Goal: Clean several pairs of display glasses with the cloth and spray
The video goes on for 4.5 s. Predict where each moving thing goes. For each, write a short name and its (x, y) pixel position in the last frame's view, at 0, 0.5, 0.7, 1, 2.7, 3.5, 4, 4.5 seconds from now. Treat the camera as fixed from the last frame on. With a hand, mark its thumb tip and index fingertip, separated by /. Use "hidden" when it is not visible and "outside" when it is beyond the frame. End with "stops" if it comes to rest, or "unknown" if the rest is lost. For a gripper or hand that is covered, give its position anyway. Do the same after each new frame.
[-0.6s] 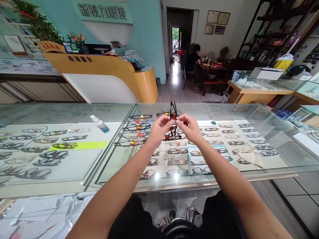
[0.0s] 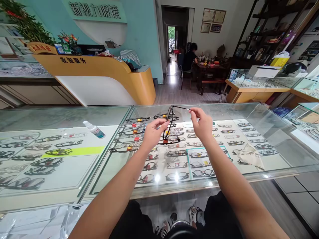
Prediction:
black-framed glasses with orange tag: (170, 120) (172, 123) (169, 120) (159, 116) (181, 120) (183, 115) (171, 123) (168, 127)
small white spray bottle: (95, 130) (95, 130) (95, 130) (95, 130) (95, 130) (145, 116) (145, 127) (153, 129)
left hand: (169, 122)/(168, 124) (171, 124)/(170, 125) (169, 122)/(168, 123) (159, 116)/(158, 118) (104, 120)/(100, 122) (153, 115)/(152, 116) (133, 109)/(149, 129) (153, 113)/(157, 130)
right hand: (192, 113)/(190, 111) (175, 125)/(171, 120) (178, 123)/(176, 120) (180, 122)/(180, 126) (174, 129)/(174, 120) (178, 120)/(175, 114) (170, 130)/(164, 127) (166, 136)/(160, 134)

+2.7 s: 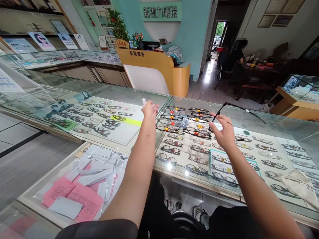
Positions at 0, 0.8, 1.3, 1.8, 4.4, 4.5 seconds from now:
black-framed glasses with orange tag: (218, 116) (223, 112) (211, 116) (208, 118) (246, 108) (262, 111)
small white spray bottle: (145, 103) (189, 104) (190, 113) (194, 117) hidden hidden
left hand: (154, 101)/(150, 102) (196, 105)/(193, 106) (183, 95)/(189, 116) (196, 103)/(194, 119) (164, 100)/(158, 92) unknown
right hand: (209, 123)/(210, 115) (218, 116)/(215, 109) (209, 122)/(202, 118) (206, 125)/(198, 123) (247, 113)/(237, 106) (264, 114)/(252, 106)

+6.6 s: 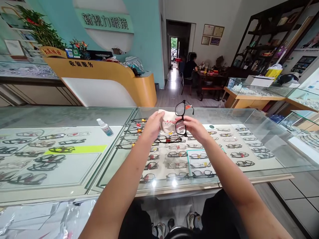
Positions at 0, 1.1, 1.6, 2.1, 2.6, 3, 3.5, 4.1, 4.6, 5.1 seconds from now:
black-framed glasses with orange tag: (181, 118) (177, 123) (177, 124) (178, 123) (176, 127) (177, 125) (177, 126) (176, 128) (179, 125) (178, 125)
beige cleaning cloth: (167, 122) (180, 122) (179, 119) (182, 119) (179, 120) (180, 121) (179, 120) (177, 121) (181, 119) (180, 119)
left hand: (168, 111)/(165, 114) (173, 112)/(170, 117) (176, 117)/(173, 119) (177, 117)/(175, 119) (177, 114)/(174, 118) (173, 112)/(170, 119) (179, 118)/(174, 119) (175, 113)/(174, 118) (182, 122)/(178, 114) (174, 114)/(171, 120)
right hand: (182, 121)/(176, 121) (177, 123)/(172, 129) (178, 125)/(171, 131) (178, 123)/(173, 130) (175, 127)/(171, 135) (177, 124)/(172, 133) (177, 125)/(173, 134) (174, 127)/(169, 135) (179, 123)/(174, 131) (178, 123)/(174, 132)

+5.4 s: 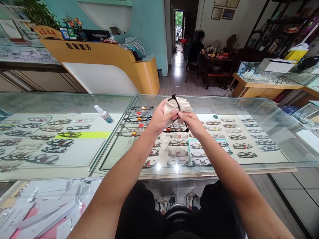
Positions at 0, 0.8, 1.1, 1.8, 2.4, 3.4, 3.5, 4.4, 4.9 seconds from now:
black-framed glasses with orange tag: (178, 114) (178, 114) (174, 119) (187, 112) (181, 112) (183, 108) (184, 108) stops
beige cleaning cloth: (177, 107) (177, 107) (175, 113) (172, 119) (174, 126) (183, 124) (183, 123) (183, 124) (185, 122)
left hand: (181, 110)/(176, 103) (181, 110)/(176, 104) (171, 99)/(171, 108) (171, 102)/(172, 111) (179, 126)/(177, 125) (185, 119)/(179, 122) (185, 119)/(181, 121) (187, 120)/(186, 117) (185, 114)/(186, 111)
right hand: (178, 112)/(173, 121) (178, 113)/(174, 119) (171, 120)/(169, 124) (187, 118)/(189, 122) (185, 118)/(178, 126) (184, 108)/(183, 111) (185, 107)/(184, 111) (186, 107)/(185, 111) (188, 106)/(187, 110)

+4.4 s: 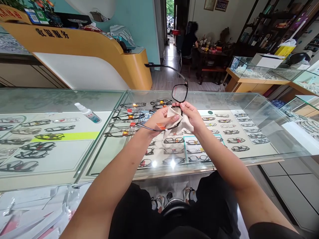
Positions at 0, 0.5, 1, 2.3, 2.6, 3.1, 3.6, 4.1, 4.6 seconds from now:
left hand: (182, 117)/(180, 114) (180, 111)/(181, 107) (183, 112)/(180, 107) (178, 109)/(177, 106) (182, 112)/(178, 109) (177, 108)/(178, 105) (181, 111)/(180, 105) (178, 106)/(175, 110) (178, 112)/(174, 114)

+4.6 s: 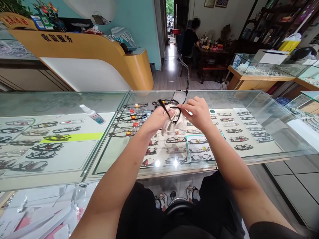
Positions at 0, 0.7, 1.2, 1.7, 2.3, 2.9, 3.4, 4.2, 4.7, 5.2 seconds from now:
black-framed glasses with orange tag: (179, 105) (197, 89) (187, 98) (182, 103) (184, 104) (182, 106) (181, 109) (182, 107) stops
beige cleaning cloth: (174, 122) (172, 112) (173, 113) (176, 120) (176, 123) (175, 123) (177, 126) (178, 123) (178, 123) (179, 118)
left hand: (180, 111)/(176, 113) (167, 100)/(170, 102) (172, 101)/(176, 107) (175, 105)/(178, 117) (179, 111)/(180, 122) (179, 110)/(177, 123) (180, 113)/(178, 125) (183, 110)/(184, 117) (186, 113)/(183, 116) (190, 118)/(183, 114)
right hand: (182, 108)/(177, 107) (198, 92)/(196, 93) (189, 98)/(190, 103) (184, 102)/(186, 107) (184, 103)/(190, 108) (182, 105)/(188, 110) (180, 108)/(187, 113) (181, 105)/(186, 112) (181, 104)/(185, 112) (185, 101)/(186, 108)

